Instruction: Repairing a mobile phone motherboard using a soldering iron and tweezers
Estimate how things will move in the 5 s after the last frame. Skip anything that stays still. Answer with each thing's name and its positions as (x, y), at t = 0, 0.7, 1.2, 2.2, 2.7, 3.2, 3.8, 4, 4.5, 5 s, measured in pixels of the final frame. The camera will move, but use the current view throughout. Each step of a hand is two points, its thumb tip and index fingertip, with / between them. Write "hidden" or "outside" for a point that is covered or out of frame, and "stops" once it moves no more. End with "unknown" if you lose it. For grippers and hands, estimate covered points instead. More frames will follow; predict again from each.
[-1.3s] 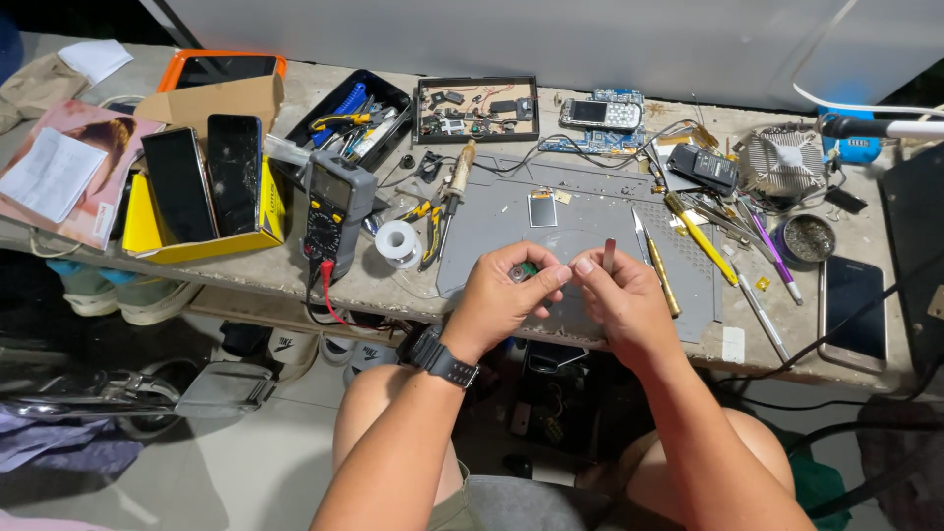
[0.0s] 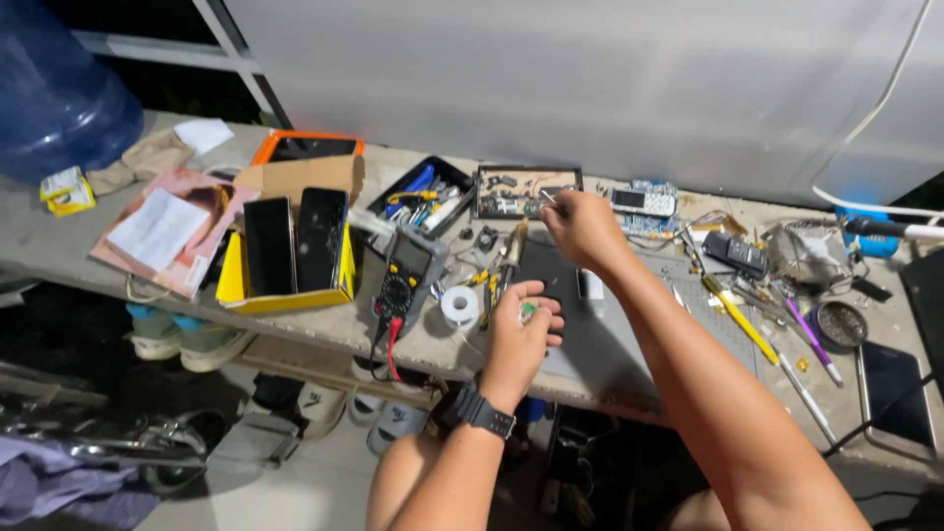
small green circuit component: (527, 311) (549, 304) (625, 338) (689, 350) outside hidden hidden hidden hidden hidden
metal tweezers: (550, 199) (616, 299) hidden hidden (707, 367) (674, 352) (638, 335) (627, 331) (624, 334) (671, 297)
left hand: (542, 312)/(538, 287) (558, 329)/(554, 281) (621, 338)/(623, 312) (663, 365)/(663, 333) (699, 379)/(699, 361) (683, 365)/(685, 347) (629, 337)/(634, 323) (596, 300)/(599, 287) (581, 286)/(578, 271) (601, 292)/(582, 252)
right hand: (544, 211)/(551, 212) (630, 318)/(615, 299) (646, 357)/(641, 342) (730, 366)/(726, 352) outside outside (914, 457)/(911, 446) (717, 328)/(712, 318) (638, 345)/(633, 330) (664, 321)/(664, 311)

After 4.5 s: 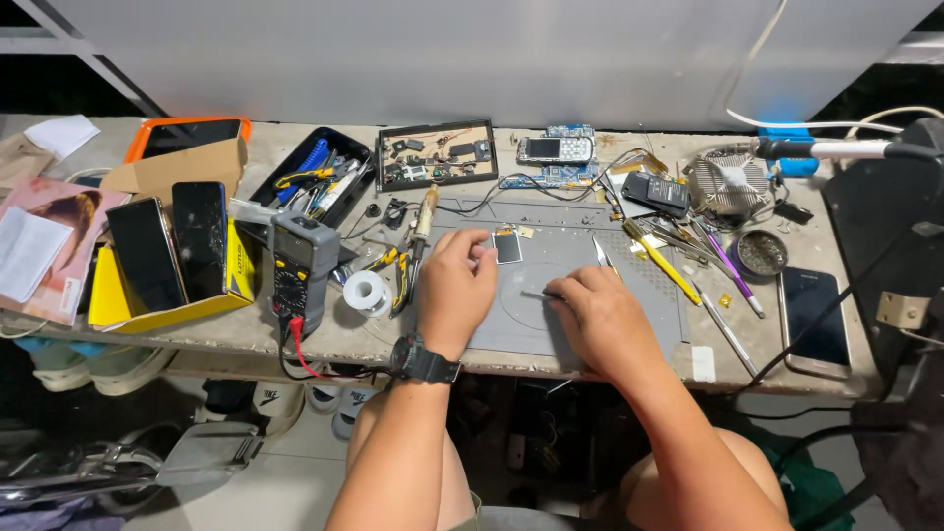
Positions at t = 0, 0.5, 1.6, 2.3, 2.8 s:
small white-framed LCD screen: (507, 246) (511, 243) (554, 266) (571, 257) (555, 257)
metal tweezers: (543, 296) (586, 252) hidden hidden hidden
left hand: (491, 254)/(487, 238) (518, 256)/(493, 216) (546, 268)/(549, 241) (564, 255)/(568, 232) (544, 252)/(553, 232)
right hand: (558, 306)/(552, 292) (582, 278)/(580, 268) (570, 264)/(574, 235) (588, 251)/(587, 229) (571, 249)/(567, 231)

